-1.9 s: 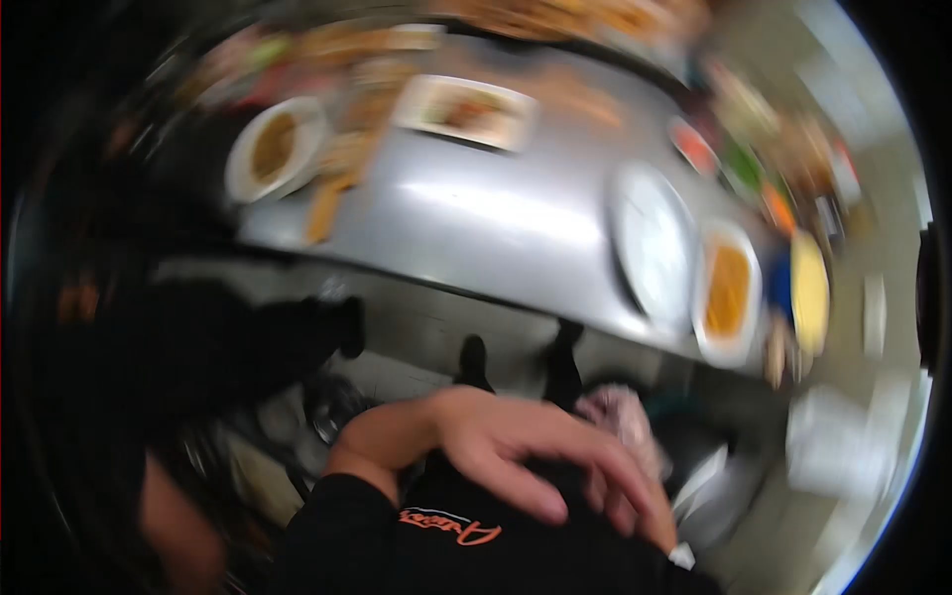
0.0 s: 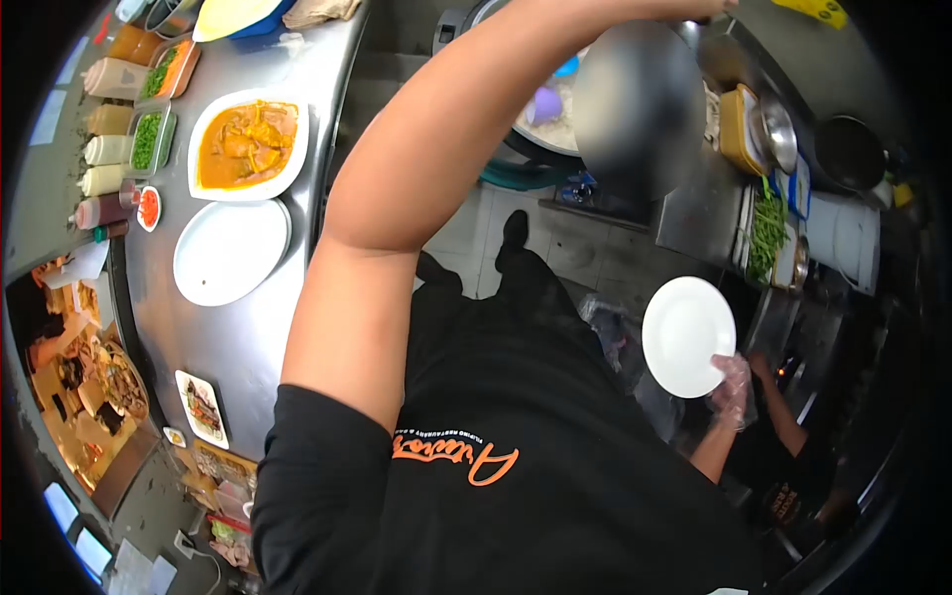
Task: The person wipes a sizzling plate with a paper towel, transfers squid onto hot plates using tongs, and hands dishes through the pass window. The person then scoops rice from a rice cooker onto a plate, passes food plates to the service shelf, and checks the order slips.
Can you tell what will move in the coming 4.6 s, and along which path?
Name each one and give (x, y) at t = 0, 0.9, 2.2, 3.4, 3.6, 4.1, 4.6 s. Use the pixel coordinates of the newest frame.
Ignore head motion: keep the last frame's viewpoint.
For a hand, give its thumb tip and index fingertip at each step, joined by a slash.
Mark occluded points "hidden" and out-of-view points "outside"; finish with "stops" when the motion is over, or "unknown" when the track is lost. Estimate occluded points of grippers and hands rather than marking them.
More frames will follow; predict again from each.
round white plate: (689, 336) outside outside (248, 372) stops
blue plastic rice spoon: (567, 67) (567, 67) (567, 67) (567, 67) (559, 65) outside (453, 3)
purple plastic cup: (544, 106) hidden hidden (543, 86) (544, 91) (582, 41) (541, 58)
right hand: (716, 358)/(711, 347) outside outside (537, 91)/(549, 92) (536, 98)/(545, 101) (571, 67)/(562, 62) (560, 83)/(556, 75)

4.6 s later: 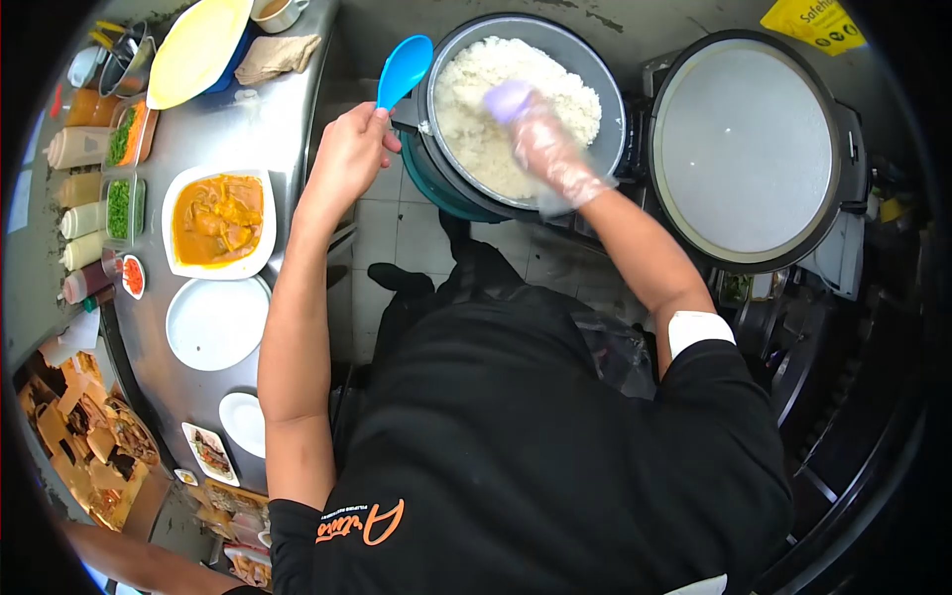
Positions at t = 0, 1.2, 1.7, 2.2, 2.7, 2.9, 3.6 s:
blue plastic rice spoon: (403, 73) (470, 68) (554, 71) (540, 90) (376, 190) (263, 418) (271, 453)
purple plastic cup: (507, 101) (506, 107) (587, 74) (563, 98) (498, 209) (368, 327) (236, 440)
left hand: (386, 107)/(391, 127) (449, 85)/(437, 111) (532, 72)/(509, 104) (511, 83)/(494, 111) (357, 237)/(366, 251) (282, 412)/(290, 414) (282, 441)/(289, 439)
right hand: (529, 126)/(525, 115) (536, 111)/(525, 123) (588, 105)/(577, 112) (581, 124)/(571, 135) (535, 202)/(523, 199) (387, 301)/(387, 301) (239, 429)/(218, 438)

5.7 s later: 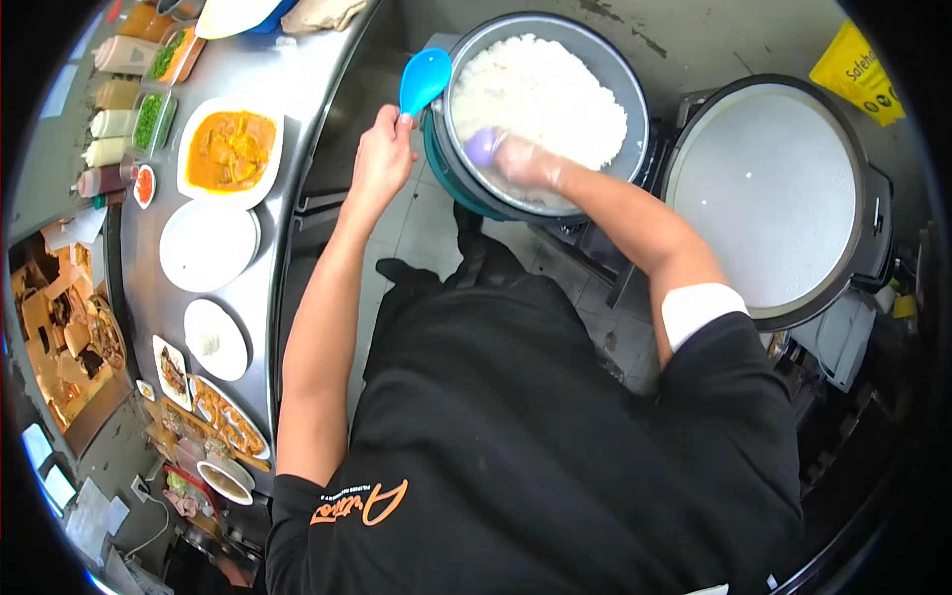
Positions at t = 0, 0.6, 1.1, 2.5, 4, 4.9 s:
round white plate: (216, 339) (216, 339) (216, 339) (216, 339) hidden (175, 404)
blue plastic rice spoon: (422, 82) (444, 77) (576, 67) hidden (468, 176) hidden
purple plastic cup: (485, 147) (481, 138) (570, 88) (209, 341) (535, 186) hidden
left hand: (407, 118)/(407, 130) (419, 104)/(416, 118) (540, 74)/(517, 107) (232, 389)/(234, 383) unknown
right hand: (506, 142)/(498, 139) (508, 136)/(504, 147) (588, 114)/(575, 126) (213, 357)/(213, 353) unknown

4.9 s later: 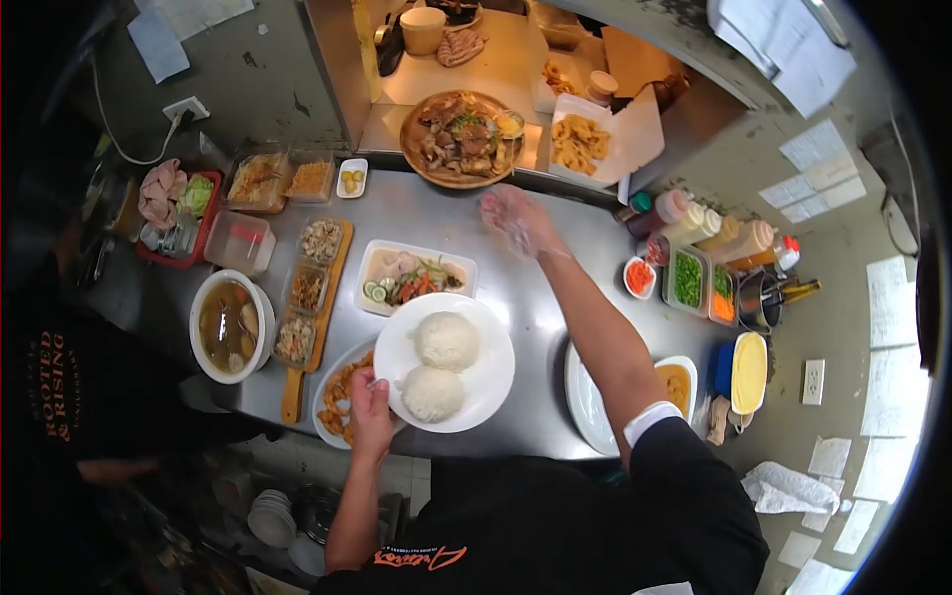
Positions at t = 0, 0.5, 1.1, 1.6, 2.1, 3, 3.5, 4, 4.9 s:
round white plate: (443, 361) (391, 236) (410, 138) (411, 124) (411, 124) (411, 124) (411, 124) hidden hidden
round wooden platter of meat: (461, 138) (458, 124) (468, 69) stops
rectangular white dish of salad: (415, 277) (415, 277) (415, 277) (415, 277) (446, 277) (520, 152) stops
left hand: (383, 382)/(382, 372) (338, 270)/(337, 264) (374, 164)/(372, 167) (368, 192)/(363, 206) (401, 246)/(397, 251) (518, 107)/(502, 110) (630, 139)/(617, 132) outside unknown
right hand: (506, 189)/(494, 194) (490, 152)/(482, 157) (491, 93)/(491, 97) (494, 113)/(485, 121) (494, 308)/(488, 307) (513, 194)/(508, 189) (608, 258)/(595, 262) (739, 238)/(731, 230) outside

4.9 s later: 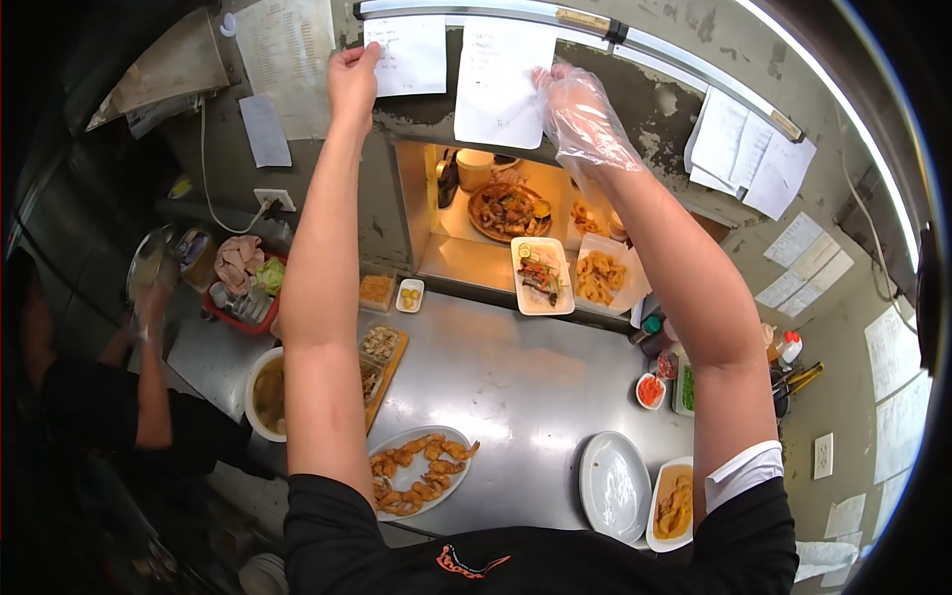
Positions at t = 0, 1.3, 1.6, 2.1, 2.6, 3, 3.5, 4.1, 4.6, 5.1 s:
long white order slip: (503, 82) hidden hidden (728, 355) (733, 143) (726, 138) (739, 136) (725, 140) (733, 143) (711, 137)
left hand: (375, 43)/(361, 50) (767, 486)/(793, 449) (681, 571)/(693, 541) (531, 390)/(531, 363) (710, 113)/(702, 120) (713, 125)/(723, 126) (725, 133)/(712, 121) (716, 113)/(703, 109) (737, 128)/(720, 114) (701, 116)/(693, 107)

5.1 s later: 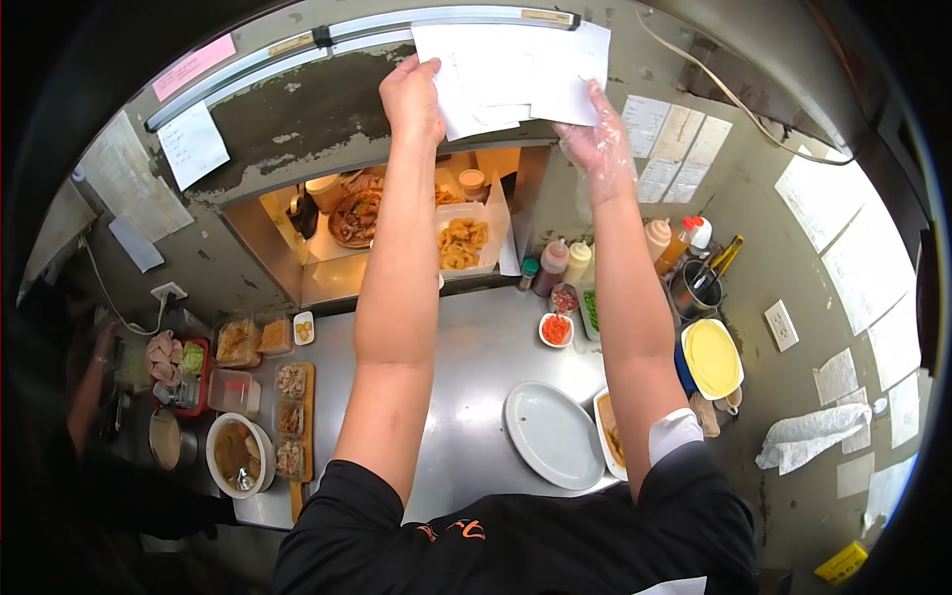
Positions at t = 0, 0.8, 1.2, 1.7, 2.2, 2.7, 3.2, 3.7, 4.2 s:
oval plate of fried shrimp: (395, 476) (395, 476) (395, 476) (395, 476) (371, 476) (390, 472) (465, 455) (520, 452) hidden
long white order slip: (470, 71) (251, 136) (218, 150) hidden hidden hidden hidden hidden hidden
left hand: (437, 60)/(435, 54) (237, 121)/(229, 121) (207, 132)/(200, 131) (155, 306)/(156, 292) (318, 520)/(318, 516) (366, 525)/(360, 519) (459, 515)/(451, 505) (509, 497)/(501, 490) (399, 540)/(392, 527)
right hand: (593, 83)/(578, 81) (295, 111)/(305, 119) (247, 109)/(260, 119) (251, 119)/(272, 110) (493, 490)/(504, 491) (600, 473)/(591, 487) (589, 463)/(579, 468) (578, 462)/(565, 469) (421, 542)/(422, 544)

